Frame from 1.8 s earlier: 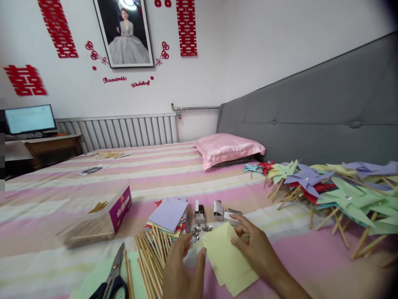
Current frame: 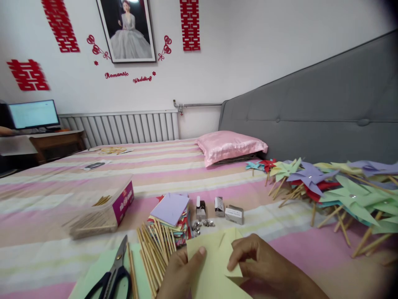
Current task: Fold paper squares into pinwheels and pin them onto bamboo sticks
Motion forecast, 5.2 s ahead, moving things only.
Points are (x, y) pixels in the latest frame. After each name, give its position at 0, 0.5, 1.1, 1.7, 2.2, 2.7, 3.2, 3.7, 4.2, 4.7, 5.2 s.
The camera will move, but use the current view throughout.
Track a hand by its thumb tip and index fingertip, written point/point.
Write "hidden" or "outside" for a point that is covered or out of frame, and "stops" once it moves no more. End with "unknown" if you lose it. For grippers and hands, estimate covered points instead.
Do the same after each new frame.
yellow pinwheel paper with slits: (215, 267) (215, 268) (218, 270) (219, 267) (219, 262) (224, 262) (227, 268) (226, 267) (222, 265) (207, 253) (210, 256)
left hand: (205, 246)/(215, 248) (210, 249)/(220, 256) (219, 256)/(226, 255) (225, 262)/(221, 250) (221, 253)/(218, 244) (221, 251)/(222, 250) (227, 265)/(224, 274) (228, 265)/(225, 268) (223, 257)/(221, 255) (202, 241)/(204, 236) (208, 245)/(210, 236)
right hand: (233, 274)/(228, 272) (229, 277)/(230, 278) (226, 275)/(234, 274) (224, 265)/(231, 269) (223, 253)/(222, 217) (228, 252)/(225, 214) (228, 265)/(219, 222) (227, 249)/(221, 224) (234, 228)/(227, 218) (232, 256)/(224, 242) (228, 263)/(224, 262)

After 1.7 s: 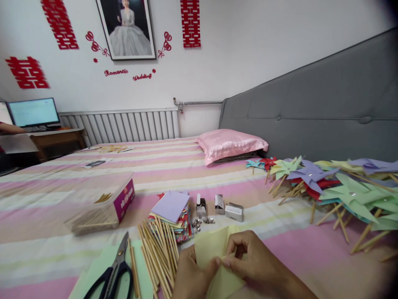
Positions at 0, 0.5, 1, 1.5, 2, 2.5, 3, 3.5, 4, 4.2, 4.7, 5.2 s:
yellow pinwheel paper with slits: (219, 262) (219, 257) (224, 257) (227, 263) (226, 262) (222, 260) (207, 248) (210, 252) (212, 254) (211, 254) (214, 250) (216, 248)
left hand: (225, 257)/(221, 246) (221, 249)/(218, 240) (221, 246)/(222, 246) (227, 260)/(224, 269) (227, 260)/(224, 263) (222, 253)/(221, 251) (202, 237)/(204, 232) (208, 241)/(210, 232) (209, 243)/(210, 236) (211, 244)/(212, 242) (214, 242)/(213, 246) (220, 243)/(218, 245)
right hand: (224, 261)/(231, 265) (223, 249)/(222, 213) (228, 248)/(225, 211) (228, 260)/(219, 218) (227, 245)/(221, 220) (234, 224)/(227, 215) (232, 252)/(224, 238) (227, 258)/(223, 257) (226, 268)/(224, 266) (225, 262)/(226, 264) (219, 250)/(226, 255) (219, 246)/(228, 253)

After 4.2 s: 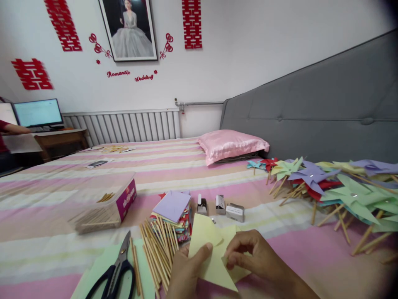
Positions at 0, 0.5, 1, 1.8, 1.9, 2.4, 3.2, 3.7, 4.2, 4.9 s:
yellow pinwheel paper with slits: (212, 252) (214, 249) (217, 247) (219, 250) (221, 251) (226, 259) (219, 254) (199, 241) (206, 247) (212, 244)
left hand: (212, 243)/(213, 241) (215, 241)/(214, 245) (221, 242)/(219, 245) (220, 244)/(218, 240) (224, 244)/(221, 240) (222, 248)/(229, 244) (217, 245)/(214, 241) (199, 233)/(196, 225) (205, 237)/(204, 228) (213, 239)/(211, 242)
right hand: (225, 261)/(226, 263) (219, 249)/(227, 254) (220, 246)/(229, 252) (226, 243)/(228, 210) (226, 241)/(228, 210) (230, 250)/(224, 213) (229, 243)/(224, 213) (229, 250)/(224, 216) (224, 269)/(213, 267) (219, 252)/(226, 257)

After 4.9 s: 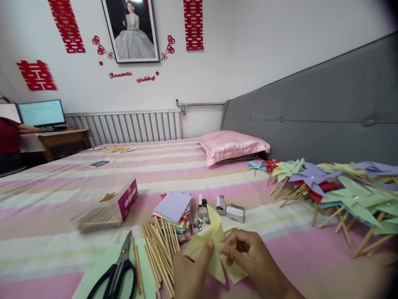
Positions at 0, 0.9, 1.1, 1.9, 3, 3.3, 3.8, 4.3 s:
yellow pinwheel paper with slits: (213, 244) (219, 244) (219, 244) (221, 247) (219, 253) (198, 239) (204, 244) (210, 242)
left hand: (214, 239)/(212, 242) (224, 244)/(220, 257) (222, 244)/(218, 254) (223, 243)/(222, 237) (219, 247)/(217, 254) (200, 235)/(197, 239) (206, 238)/(206, 244) (214, 242)/(214, 249)
right hand: (220, 252)/(226, 257) (221, 242)/(232, 254) (221, 243)/(232, 254) (227, 236)/(229, 214) (227, 246)/(223, 218) (228, 244)/(223, 237) (213, 263)/(213, 265) (217, 245)/(223, 260)

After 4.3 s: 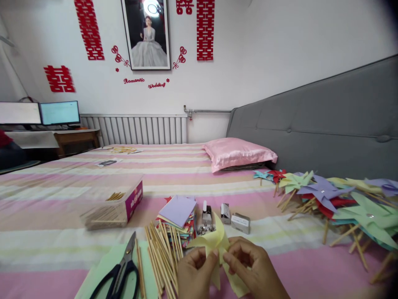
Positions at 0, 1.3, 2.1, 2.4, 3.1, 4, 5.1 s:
yellow pinwheel paper with slits: (216, 248) (174, 234) (177, 236) (178, 236) (184, 236) (184, 236) hidden
silver thumbtack: hidden hidden (210, 232) (209, 231) (211, 270) hidden (227, 245)
left hand: (221, 249)/(220, 256) (174, 237)/(173, 234) (177, 236)/(178, 235) (179, 236)/(179, 236) (187, 235)/(186, 234) (186, 235)/(186, 238) unknown
right hand: (223, 253)/(229, 269) (225, 239)/(221, 228) (210, 225)/(206, 225) (213, 229)/(209, 229) (221, 270)/(209, 264) (216, 260)/(210, 267) (227, 243)/(225, 247)

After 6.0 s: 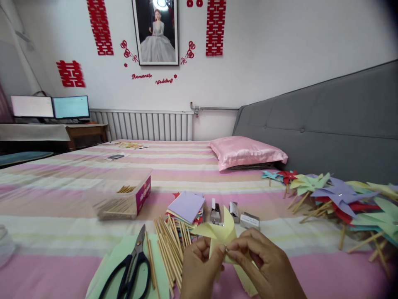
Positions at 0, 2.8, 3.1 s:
yellow pinwheel paper with slits: (220, 239) (228, 247) (228, 247)
left hand: (226, 243)/(225, 252) (225, 249)/(229, 252) (226, 252)/(231, 250)
right hand: (233, 248)/(229, 257) (227, 248)/(223, 246) (226, 249)/(222, 247)

